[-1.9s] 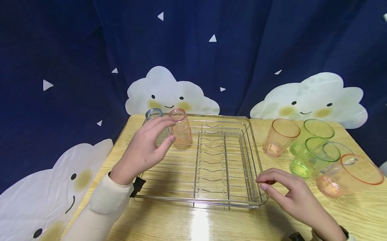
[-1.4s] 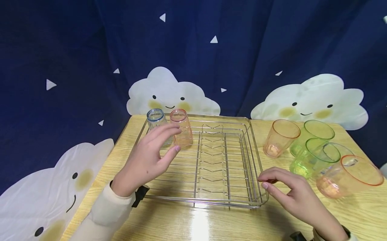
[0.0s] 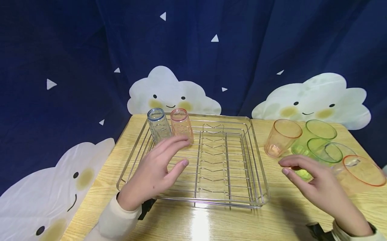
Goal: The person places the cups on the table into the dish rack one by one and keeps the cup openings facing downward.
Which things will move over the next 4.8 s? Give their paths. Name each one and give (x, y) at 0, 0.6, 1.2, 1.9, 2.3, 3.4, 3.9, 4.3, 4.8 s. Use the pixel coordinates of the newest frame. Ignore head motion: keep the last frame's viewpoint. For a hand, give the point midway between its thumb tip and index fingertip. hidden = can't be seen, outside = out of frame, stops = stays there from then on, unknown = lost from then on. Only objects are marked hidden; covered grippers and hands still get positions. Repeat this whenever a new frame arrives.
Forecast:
green translucent plastic cup: (315, 157) (315, 157) (315, 157) (315, 157) (309, 158) stops
left hand: (191, 152) (195, 160) unknown
right hand: (283, 168) (304, 159) (311, 157) (314, 155) (314, 155) (316, 157) (316, 159) (315, 158) (323, 160)

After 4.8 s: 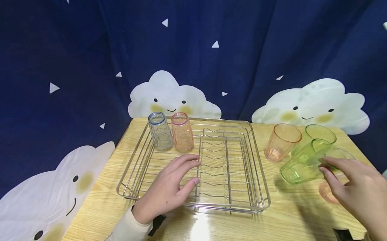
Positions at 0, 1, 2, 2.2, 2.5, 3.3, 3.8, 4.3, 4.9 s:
green translucent plastic cup: (307, 163) (307, 156) (281, 158) (275, 160) (269, 162) (249, 166) (241, 168) (237, 166) (231, 166)
left hand: (202, 171) (203, 173) (206, 172) (206, 173) (206, 173) (208, 171) (212, 174) (213, 174) (210, 172)
right hand: (323, 163) (332, 160) (305, 169) (299, 172) (295, 173) (279, 176) (271, 176) (270, 179) (262, 178)

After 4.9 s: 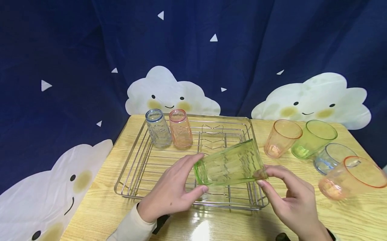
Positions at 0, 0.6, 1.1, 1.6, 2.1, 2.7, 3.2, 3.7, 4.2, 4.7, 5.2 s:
green translucent plastic cup: (230, 165) (228, 165) (227, 165) (227, 167) (220, 163) (202, 156) (181, 151) (163, 145) (156, 142) (157, 145) (157, 146)
left hand: (208, 170) (206, 169) (204, 167) (205, 168) (199, 165) (184, 158) (169, 151) (157, 140) (151, 134) (155, 134) (157, 135)

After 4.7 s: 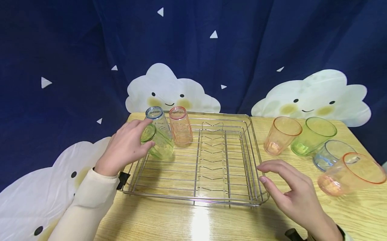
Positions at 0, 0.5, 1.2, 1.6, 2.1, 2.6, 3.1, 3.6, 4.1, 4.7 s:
left hand: (155, 131) (158, 133) (157, 132) (155, 129) (155, 129) (155, 129) (157, 127) (178, 143) (197, 160) (202, 166)
right hand: (261, 172) (262, 171) (262, 174) (261, 175) (259, 175) (260, 176) (262, 175) (264, 173) (266, 171) (276, 164)

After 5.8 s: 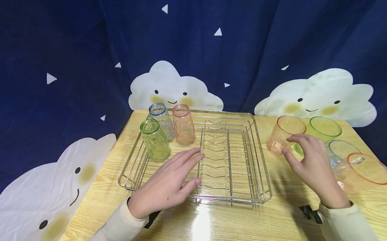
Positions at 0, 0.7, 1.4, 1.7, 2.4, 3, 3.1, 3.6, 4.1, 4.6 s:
orange translucent plastic cup: (285, 135) (285, 135) (286, 135) (287, 136) (287, 136) (285, 138) (287, 138) (292, 135) (298, 135) (302, 135)
right hand: (287, 145) (287, 137) (286, 136) (286, 138) (287, 139) (289, 141) (291, 140) (295, 139) (304, 141) (310, 143)

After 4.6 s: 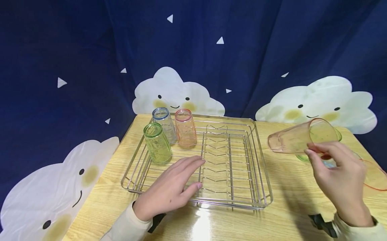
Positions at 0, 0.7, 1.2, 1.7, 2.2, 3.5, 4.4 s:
orange translucent plastic cup: (301, 139) (277, 148) (263, 154) (255, 157) (245, 164) (232, 169) (228, 166)
left hand: (206, 171) (207, 170) (207, 169) (209, 169) (210, 172) (215, 176) (209, 169)
right hand: (310, 147) (295, 159) (283, 165) (277, 168) (269, 171) (258, 176) (256, 174)

